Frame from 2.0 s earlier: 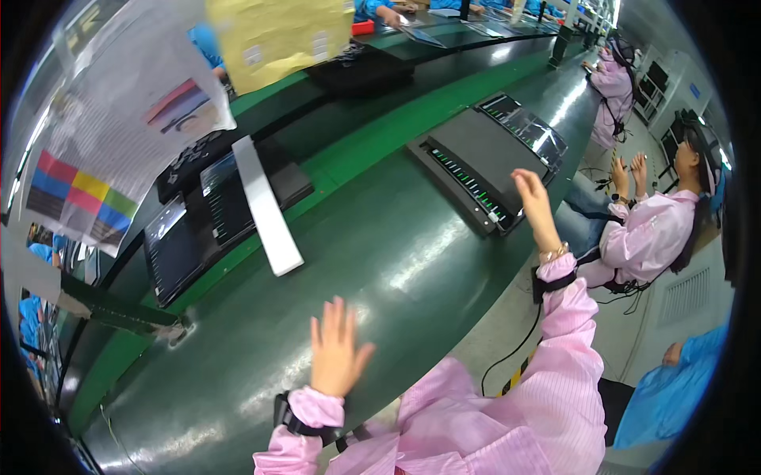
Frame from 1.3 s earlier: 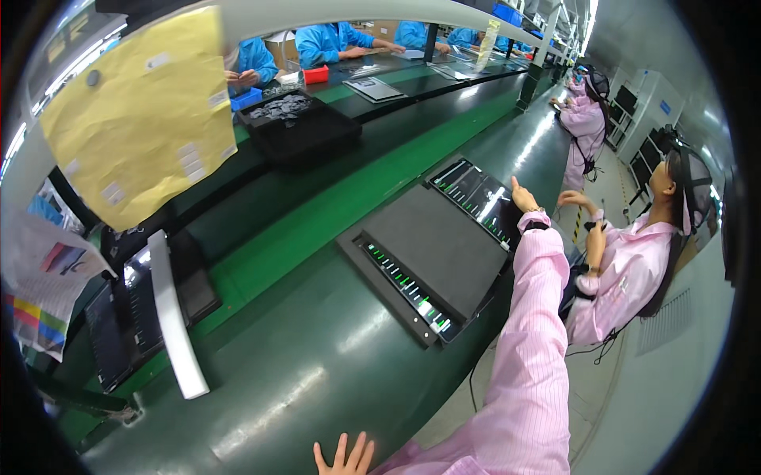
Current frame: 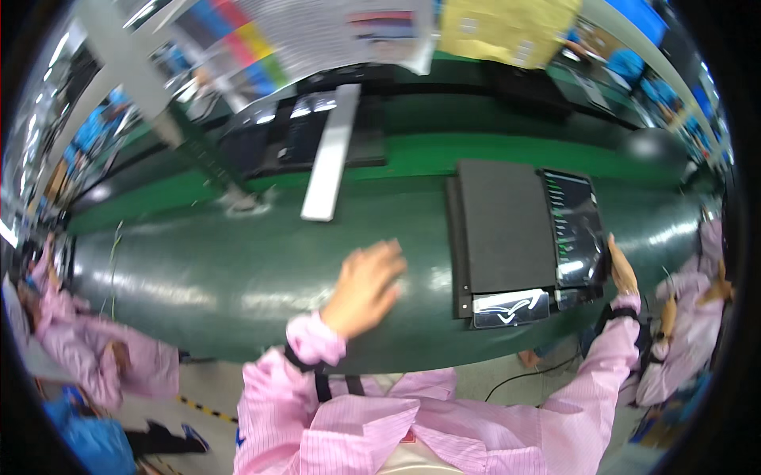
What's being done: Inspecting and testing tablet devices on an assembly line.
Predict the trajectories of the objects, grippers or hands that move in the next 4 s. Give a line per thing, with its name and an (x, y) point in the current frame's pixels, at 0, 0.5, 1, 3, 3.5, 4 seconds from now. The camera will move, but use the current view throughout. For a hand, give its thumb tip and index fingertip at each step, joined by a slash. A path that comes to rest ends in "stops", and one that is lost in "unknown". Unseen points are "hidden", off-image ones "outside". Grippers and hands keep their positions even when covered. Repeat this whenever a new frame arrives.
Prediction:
white foam strip: (332, 151) (332, 131) (287, 215) (526, 223) (524, 220) (531, 220)
dark gray foam tray: (511, 228) (491, 213) (406, 216) (374, 226) stops
black tablet: (574, 228) (560, 218) (493, 217) (466, 224) stops
dark gray foam tray: (459, 261) (429, 262) (344, 305) (315, 315) stops
black tablet: (510, 308) (481, 294) (403, 310) (349, 321) stops
black tablet: (578, 296) (559, 289) (503, 297) (474, 309) stops
left hand: (396, 292)/(403, 260) (340, 195)/(325, 161) (296, 293)/(288, 257) (424, 318)/(430, 284) (427, 314)/(437, 289) (424, 311)/(433, 287)
right hand: (612, 236)/(597, 242) (604, 245)/(588, 240) (550, 242)/(542, 227) (547, 309)/(551, 277) (543, 307)/(548, 277) (550, 304)/(555, 275)

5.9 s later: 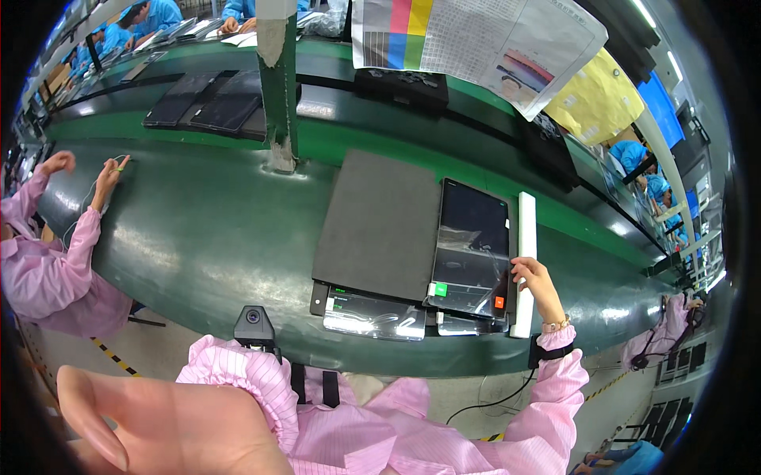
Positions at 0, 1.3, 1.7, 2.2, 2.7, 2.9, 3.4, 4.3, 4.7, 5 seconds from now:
black tablet: (472, 247) (454, 243) (372, 255) (386, 276) (425, 170) (435, 135) (421, 98) (416, 92) (417, 91) (427, 100)
right hand: (521, 267)/(515, 263) (512, 256)/(494, 257) (484, 196)/(498, 146) (492, 225)/(465, 230) (527, 173)/(508, 178) (533, 137)/(519, 143) (517, 97)/(503, 108) (508, 84)/(492, 91) (508, 85)/(492, 91) (514, 98)/(499, 104)

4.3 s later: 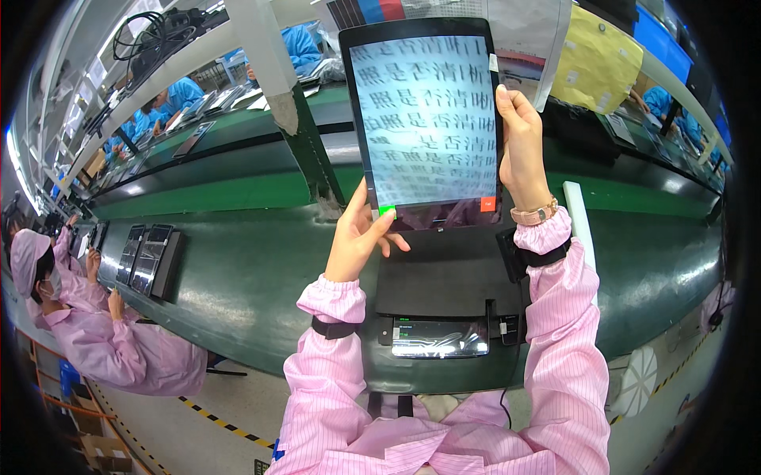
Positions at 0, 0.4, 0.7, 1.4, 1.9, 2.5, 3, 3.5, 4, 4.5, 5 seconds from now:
black tablet: (423, 125) (425, 124) (435, 130) (463, 223) (459, 206) (441, 205) stops
left hand: (392, 214)/(377, 176) (391, 213)/(373, 171) (395, 221)/(378, 178) (398, 234)/(400, 215) (402, 331)/(370, 272) (390, 328)/(359, 275) (391, 329)/(358, 274) unknown
right hand: (503, 88)/(491, 99) (503, 88)/(492, 100) (512, 99)/(502, 110) (548, 204)/(542, 216) (564, 196)/(557, 201) (559, 191)/(549, 204) stops

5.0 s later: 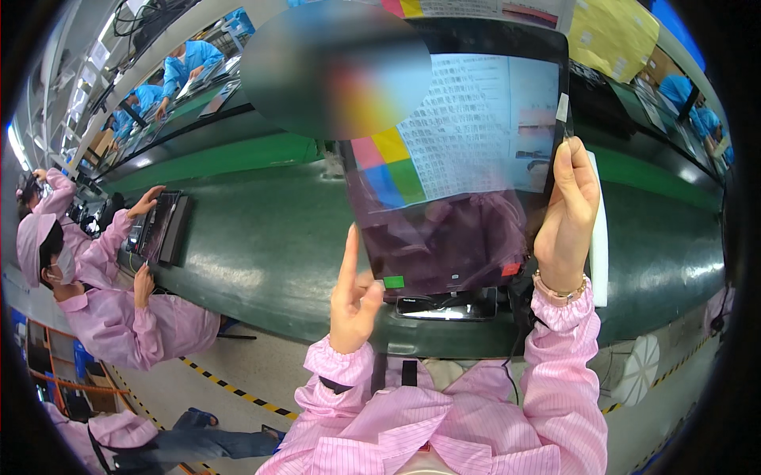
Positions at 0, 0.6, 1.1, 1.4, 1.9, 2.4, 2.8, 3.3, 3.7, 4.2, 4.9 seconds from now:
dark gray foam tray: hidden (476, 211) (476, 211) (476, 211) (511, 210) (492, 194) (468, 97) (442, 108) (437, 103) stops
black tablet: (446, 158) (463, 264) (591, 259) (588, 228) (578, 218) (594, 199) (542, 100) (503, 107) (493, 107) stops
left hand: (382, 281)/(351, 231) (374, 269)/(396, 262) (476, 252)/(493, 254) (503, 215)/(517, 220) (390, 223)/(383, 202) (381, 219)/(379, 196) (385, 117)/(381, 105) (394, 120)/(382, 118) (401, 163)/(394, 147) (406, 246)/(399, 210) (502, 261)/(496, 254)
right hand: (568, 147)/(558, 160) (540, 206)/(538, 211) (639, 222)/(630, 221) (611, 255)/(606, 251) (579, 266)/(586, 245) (581, 233)/(582, 225) (567, 147)/(566, 141) (537, 136)/(537, 129) (558, 161)/(556, 153) (560, 209)/(566, 201) (552, 200)/(563, 193)

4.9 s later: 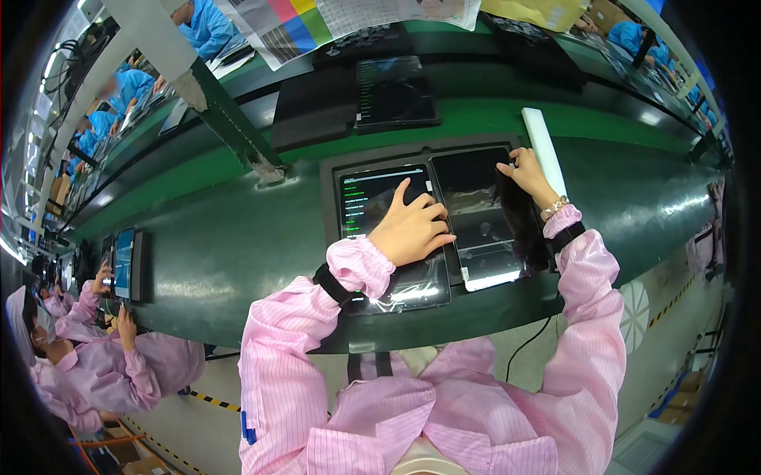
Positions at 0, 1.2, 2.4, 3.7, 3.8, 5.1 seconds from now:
white foam strip: (547, 160) (547, 160) (552, 180) (431, 204) (431, 204) (530, 183)
left hand: (450, 240)/(444, 232) (344, 232)/(342, 206) (326, 279)/(321, 248) (349, 296)/(327, 267) (349, 296)/(327, 267) (481, 317)/(480, 286)
right hand: (501, 165)/(512, 155) (526, 244)/(523, 223) (567, 217)/(565, 192) (451, 262)/(449, 228) (451, 262)/(449, 227) (546, 235)/(548, 209)

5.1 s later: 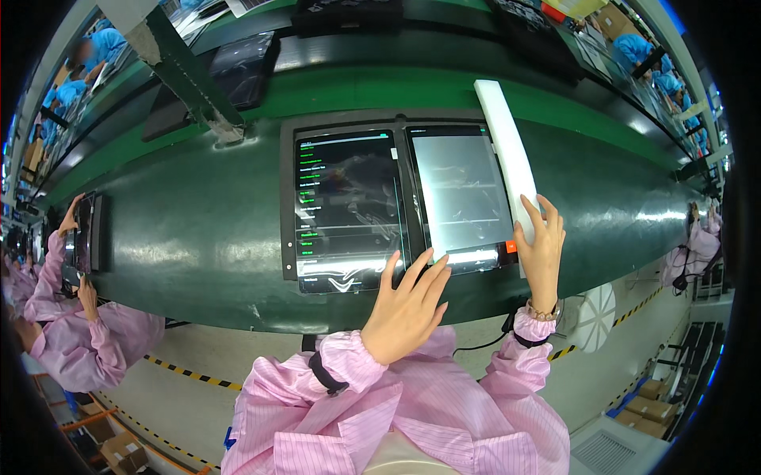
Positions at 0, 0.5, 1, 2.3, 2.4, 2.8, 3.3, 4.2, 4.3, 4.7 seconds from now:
black tablet: (350, 210) (350, 210) (350, 210) (350, 210) (351, 209) (363, 201) (344, 237) (312, 201) (331, 212) (360, 233)
left hand: (443, 307)/(445, 273) (443, 311)/(443, 275) (319, 239)/(312, 199) (290, 281)/(274, 256) (291, 278)/(279, 254) (323, 219)/(332, 222) (286, 271)/(304, 256) (248, 267)/(274, 239) (260, 274)/(282, 243) (282, 291)/(310, 259)
right hand: (522, 227)/(528, 200) (524, 227)/(528, 200) (529, 224)/(540, 201) (468, 186)/(465, 145) (471, 194)/(472, 152) (471, 210)/(472, 172) (430, 143)/(419, 111) (414, 141)/(409, 100) (390, 141)/(398, 78) (400, 139)/(409, 94)

